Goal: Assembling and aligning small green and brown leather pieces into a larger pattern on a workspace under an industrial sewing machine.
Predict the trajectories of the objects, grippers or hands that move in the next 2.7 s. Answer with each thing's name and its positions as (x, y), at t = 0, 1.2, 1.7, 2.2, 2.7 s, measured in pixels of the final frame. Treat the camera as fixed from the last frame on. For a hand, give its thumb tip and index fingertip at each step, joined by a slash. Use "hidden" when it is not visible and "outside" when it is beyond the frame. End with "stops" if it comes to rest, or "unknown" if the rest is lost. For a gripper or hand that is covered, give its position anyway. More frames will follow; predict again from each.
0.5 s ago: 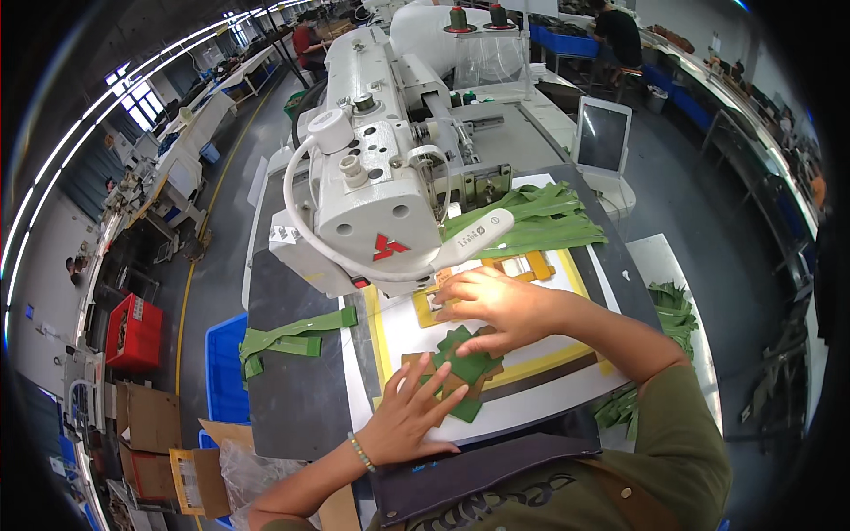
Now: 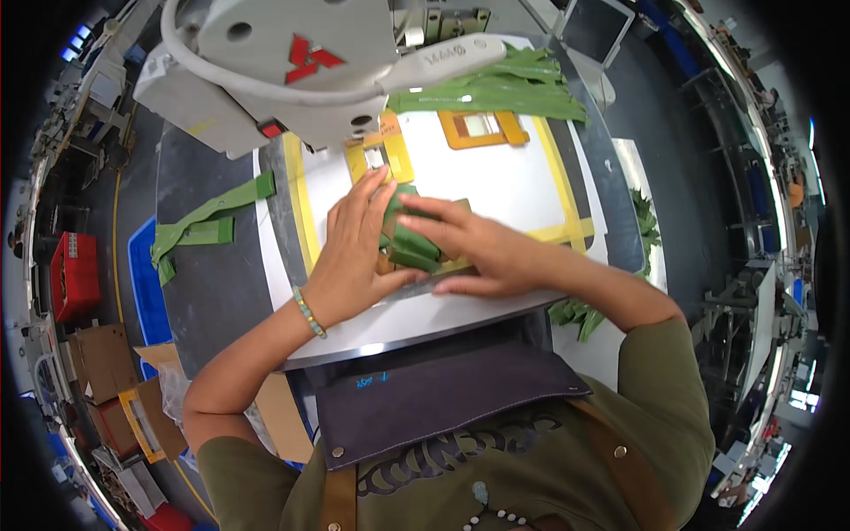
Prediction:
small brown leather piece: hidden (399, 171) (376, 182) (361, 162) (370, 163)
left hand: (416, 277)/(395, 184) (379, 211)/(370, 175) (360, 208)/(369, 190) (346, 194)/(356, 172) (356, 199)/(369, 177)
right hand: (441, 295)/(402, 223) (418, 168)/(418, 174) (426, 184)/(433, 175) (407, 186)/(387, 168) (422, 175)/(410, 165)

